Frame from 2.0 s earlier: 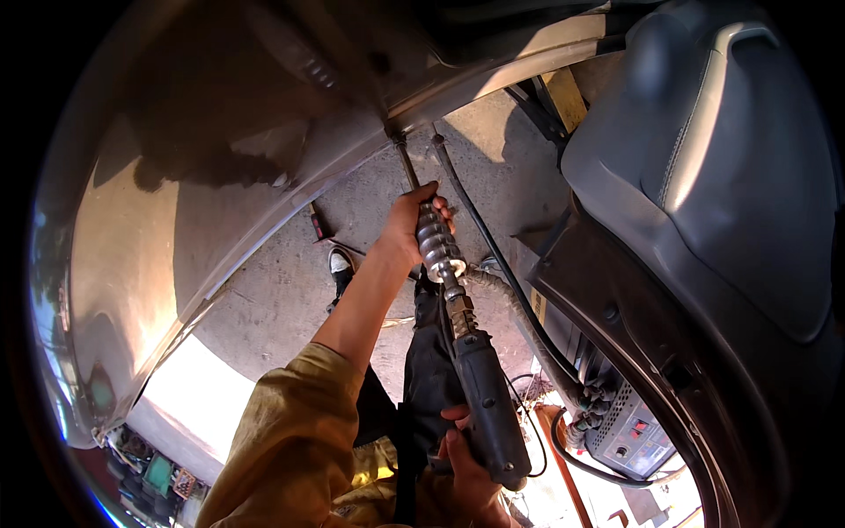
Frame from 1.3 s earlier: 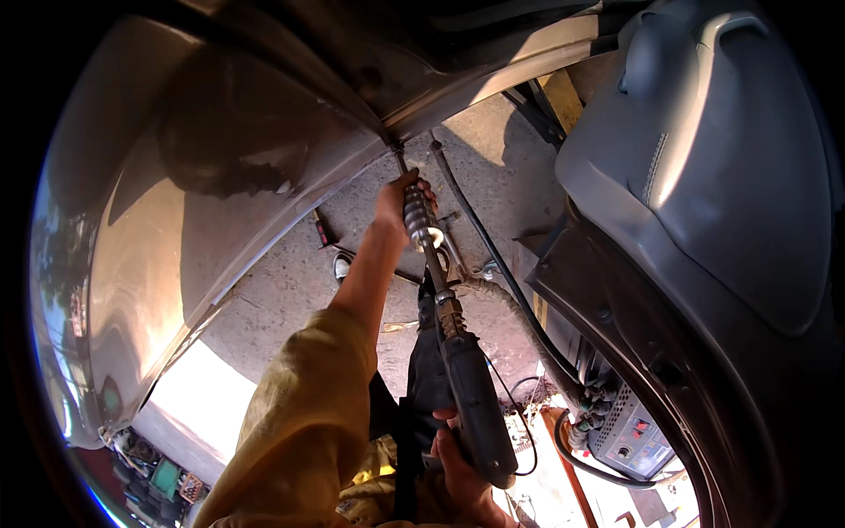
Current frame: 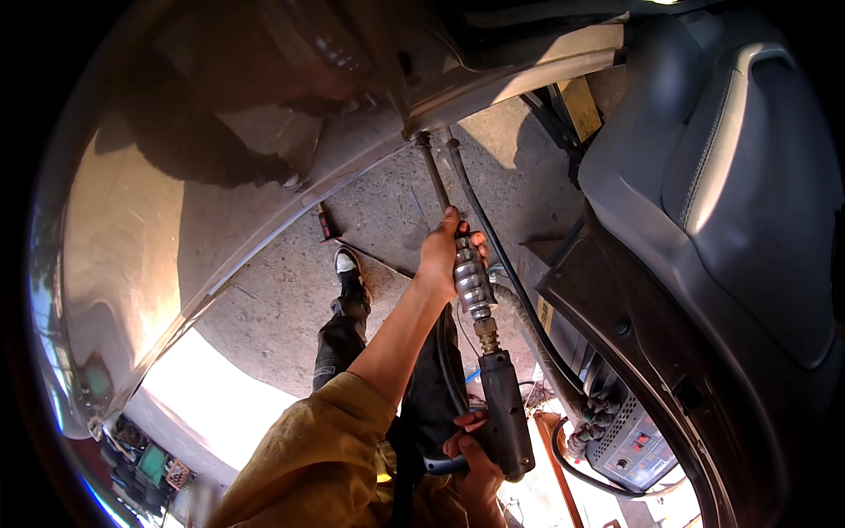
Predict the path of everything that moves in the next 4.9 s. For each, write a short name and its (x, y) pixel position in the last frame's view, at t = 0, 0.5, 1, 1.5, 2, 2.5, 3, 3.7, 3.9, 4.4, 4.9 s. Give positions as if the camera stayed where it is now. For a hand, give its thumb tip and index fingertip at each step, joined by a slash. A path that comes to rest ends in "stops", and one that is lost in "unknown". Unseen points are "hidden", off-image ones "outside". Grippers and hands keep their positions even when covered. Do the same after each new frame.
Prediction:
slide hammer dent puller gun: (481, 310) (470, 308) (459, 310) (460, 308) (466, 318) (462, 320) (468, 319) (460, 312) (475, 307) (470, 312) (469, 311)
left hand: (449, 207)/(461, 228) (440, 206)/(450, 227) (432, 204)/(442, 226) (431, 172)/(440, 195) (454, 214)/(453, 225) (452, 212)/(454, 223) (454, 222)/(459, 227) (422, 173)/(426, 193) (427, 171)/(435, 188) (439, 191)/(446, 209) (429, 187)/(437, 198)
right hand: (464, 438)/(473, 428) (456, 440)/(466, 430) (434, 441)/(446, 434) (438, 442)/(451, 432) (441, 441)/(453, 430) (442, 442)/(451, 429) (452, 438)/(460, 429) (477, 431)/(477, 419) (473, 434)/(478, 417) (459, 443)/(475, 421) (462, 434)/(478, 410)

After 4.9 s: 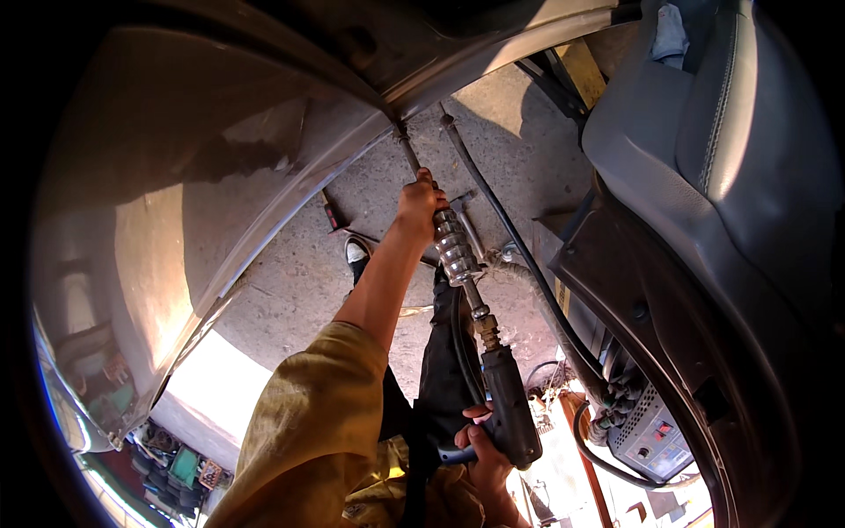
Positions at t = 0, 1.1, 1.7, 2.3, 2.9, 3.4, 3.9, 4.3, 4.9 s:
left hand: (425, 167)/(434, 178) (419, 155)/(421, 171) (427, 151)/(431, 172) (444, 179)/(445, 186) (430, 162)/(431, 171) (432, 164)/(435, 177) (447, 201)/(452, 198) (415, 159)/(426, 178) (441, 176)/(448, 200)
right hand: (471, 428)/(488, 402) (445, 440)/(454, 422) (439, 440)/(450, 432) (449, 439)/(458, 424) (449, 439)/(458, 427) (451, 436)/(458, 424) (456, 433)/(462, 419) (463, 428)/(471, 416) (462, 440)/(477, 417)

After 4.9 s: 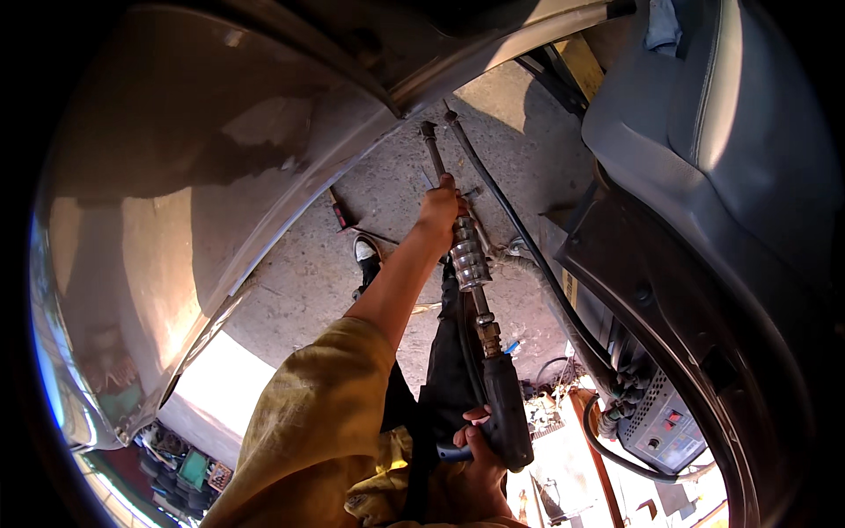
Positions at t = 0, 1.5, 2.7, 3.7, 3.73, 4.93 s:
slide hammer dent puller gun: (478, 296) (409, 315) (408, 257) (449, 269) stops
brown car door with gray inner panel: (714, 228) (714, 228) (605, 248) (447, 147) stops
left hand: (446, 168)/(454, 192) (340, 274)/(353, 286) (359, 243)/(361, 251) (225, 263)/(214, 265) (227, 260)/(215, 262) (238, 256)/(227, 264)
right hand: (471, 429)/(485, 405) (475, 374)/(477, 369) (609, 337)/(626, 318) (465, 186)/(466, 182) (464, 184)/(465, 180) (474, 223)/(483, 220)

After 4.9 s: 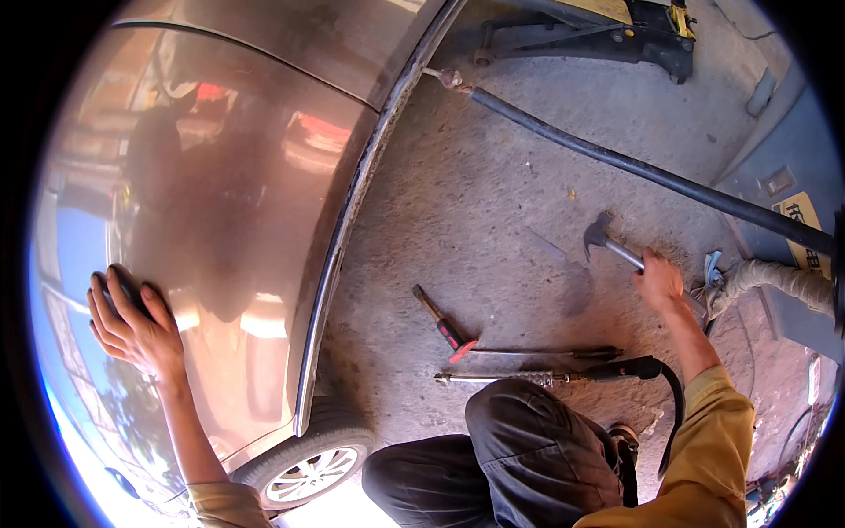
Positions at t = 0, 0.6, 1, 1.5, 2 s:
claw hammer with silver handle: (631, 259) (461, 166) (429, 150) (434, 154) (472, 168)
right hand: (636, 274)/(645, 262) (429, 175)/(429, 199) (406, 165)/(407, 188) (414, 167)/(412, 186) (422, 168)/(419, 183)

